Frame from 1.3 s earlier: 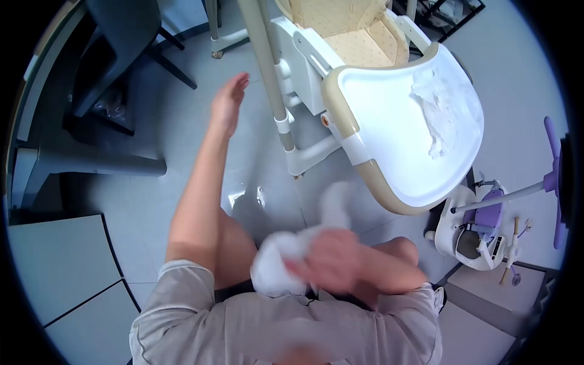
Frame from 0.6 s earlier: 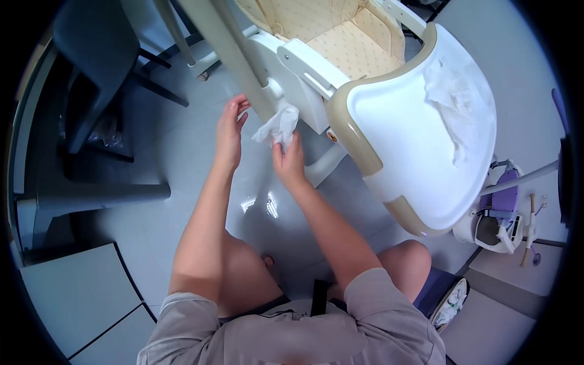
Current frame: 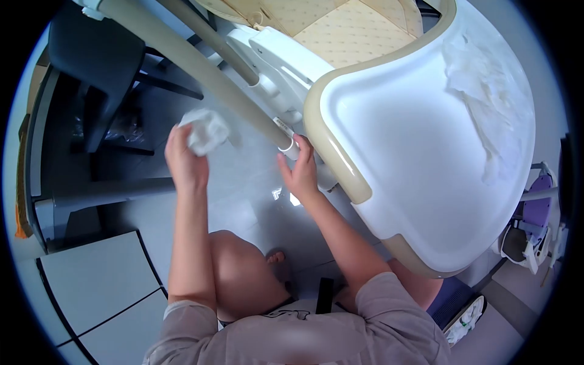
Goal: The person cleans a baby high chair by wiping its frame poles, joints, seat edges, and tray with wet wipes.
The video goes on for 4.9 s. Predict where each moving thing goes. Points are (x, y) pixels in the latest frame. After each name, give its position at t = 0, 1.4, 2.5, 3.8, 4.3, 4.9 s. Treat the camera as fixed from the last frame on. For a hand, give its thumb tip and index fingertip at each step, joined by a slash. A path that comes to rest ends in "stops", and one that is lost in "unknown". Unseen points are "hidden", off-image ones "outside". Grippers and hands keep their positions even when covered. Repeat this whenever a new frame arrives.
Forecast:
crumpled white wet wipe: (205, 131) (172, 1) (161, 22) (235, 68) (175, 68) (230, 44)
left hand: (187, 127)/(191, 123) outside (138, 10)/(138, 15) (231, 80)/(231, 59) (181, 67)/(186, 56) (185, 41)/(208, 34)
right hand: (277, 161)/(292, 140) (278, 156)/(293, 136) (282, 157)/(295, 137) (289, 177)/(298, 155) unknown

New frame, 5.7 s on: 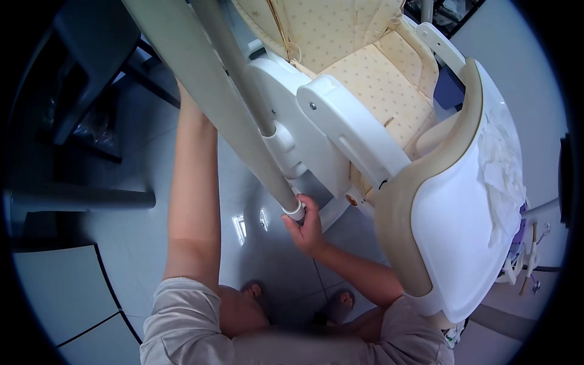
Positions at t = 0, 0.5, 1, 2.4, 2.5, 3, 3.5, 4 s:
crumpled white wet wipe: (261, 51) (250, 48) (249, 49) (243, 62) (242, 61) (229, 123) (222, 165) (309, 98)
left hand: (184, 24)/(211, 15) (190, 44)/(224, 30) (187, 68)/(217, 56) (199, 59)/(226, 51) (204, 63)/(224, 56) (248, 97)/(249, 93) (207, 149)/(214, 147) (318, 135)/(301, 104)
right hand: (282, 219)/(297, 197) (281, 218)/(296, 197) (275, 218)/(291, 197) (274, 223)/(291, 202) (275, 223)/(291, 202) (275, 223)/(292, 202) (283, 230)/(299, 206) (301, 271)/(305, 248)

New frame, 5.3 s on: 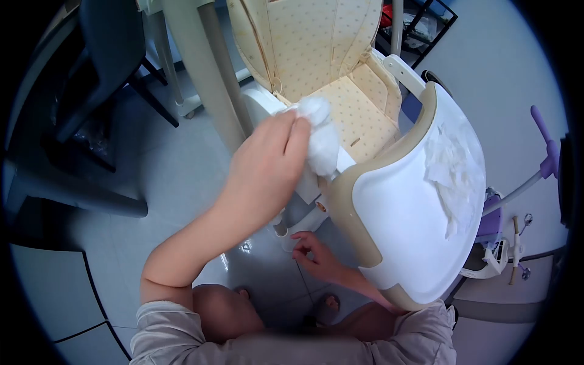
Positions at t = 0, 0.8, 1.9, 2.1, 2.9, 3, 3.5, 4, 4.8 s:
crumpled white wet wipe: (318, 132) (223, 186) (440, 240) (392, 164) (341, 141) (340, 140) (342, 141) (360, 76) (353, 102)
left hand: (294, 147)/(304, 128) (213, 159)/(232, 149) (203, 275)/(205, 248) (207, 184)/(218, 148) (265, 215)/(269, 170) (265, 216)/(268, 171) (263, 217)/(266, 173) (261, 215)/(268, 172) (261, 78)/(316, 93)
right hand: (296, 256)/(295, 239) (355, 189)/(364, 174) (439, 233)/(435, 210) (388, 155)/(394, 142) (328, 150)/(348, 150) (327, 147)/(341, 140) (332, 150)/(344, 148) (348, 84)/(356, 73) (334, 107)/(335, 91)

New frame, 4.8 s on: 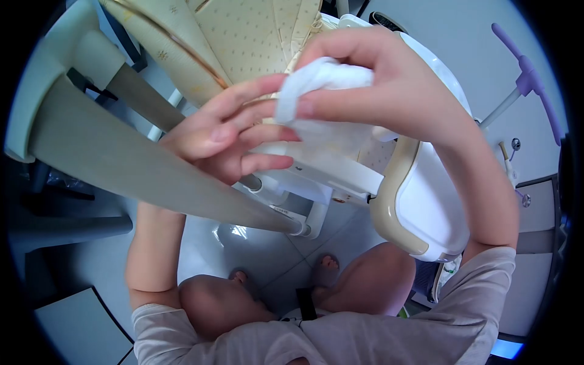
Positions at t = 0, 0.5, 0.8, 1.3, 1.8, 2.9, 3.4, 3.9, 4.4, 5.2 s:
crumpled white wet wipe: (324, 96) (293, 109) (285, 99) (303, 104) (351, 150) (345, 174) (348, 147) (331, 177) (361, 150) (303, 64)
left hand: (225, 112)/(282, 89) (206, 101)/(263, 88) (224, 100)/(282, 92) (241, 104)/(271, 108) (230, 180)/(257, 207) (218, 183)/(259, 208) (222, 184)/(258, 210) (219, 176)/(256, 211) stops
right hand: (307, 109)/(302, 87) (332, 102)/(307, 64) (317, 141)/(286, 106) (295, 119)/(266, 97) (322, 139)/(333, 129) (310, 155)/(322, 138) (315, 119)/(325, 113) (313, 138)/(314, 124) (358, 153)/(328, 146) (332, 86)/(322, 84)

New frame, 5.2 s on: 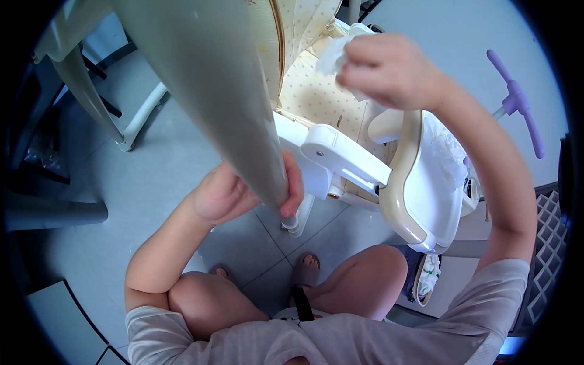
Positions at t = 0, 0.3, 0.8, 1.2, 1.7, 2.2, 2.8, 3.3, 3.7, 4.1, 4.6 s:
crumpled white wet wipe: (338, 57) (391, 111) (389, 137) (384, 139) (385, 135) (379, 140) (385, 141) (398, 140) (362, 131) (373, 116) (389, 95)
left hand: (258, 150)/(288, 186) (264, 156)/(289, 189) (228, 127)/(288, 194) (226, 136)/(293, 199) (227, 148)/(305, 195) (269, 112)/(308, 183) (215, 186)/(299, 212) (263, 172)/(295, 204) (245, 170)/(293, 201) (247, 173)/(298, 203) (264, 170)/(299, 202)
right hand: (359, 82)/(354, 78) (376, 79)/(371, 73) (386, 144)/(373, 134) (392, 173)/(380, 164) (386, 167)/(380, 155) (385, 174)/(380, 156) (391, 172)/(387, 159) (393, 146)/(387, 127) (357, 140)/(354, 132) (345, 147)/(349, 137) (381, 68)/(377, 72)

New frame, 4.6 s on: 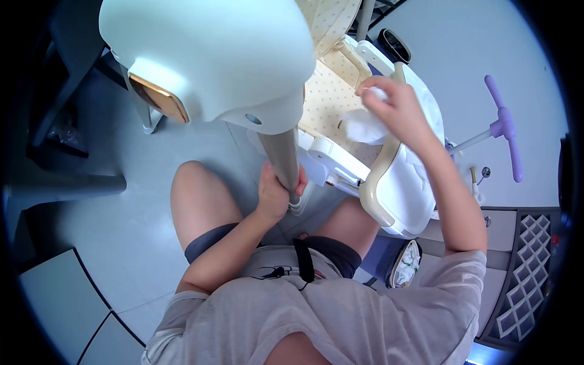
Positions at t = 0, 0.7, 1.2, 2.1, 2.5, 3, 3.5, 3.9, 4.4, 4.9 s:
crumpled white wet wipe: (367, 119) (377, 166) (332, 191) (242, 204) (284, 147) (366, 140) (334, 150) (336, 154) (337, 153) (323, 161)
left hand: (279, 160)/(298, 182) (275, 163)/(292, 180) (284, 154)/(295, 164) (188, 171)/(187, 152) (273, 143)/(276, 138) (375, 143)/(376, 139) (335, 146)/(336, 145) (331, 151)/(337, 148) (314, 170)/(332, 148) (302, 168)/(322, 141)
right hand: (363, 100)/(362, 100) (362, 181)/(363, 166) (327, 186)/(341, 184) (327, 197)/(339, 188) (367, 195)/(380, 166) (368, 199)/(376, 170) (369, 197)/(376, 170) (368, 199)/(375, 172) stops

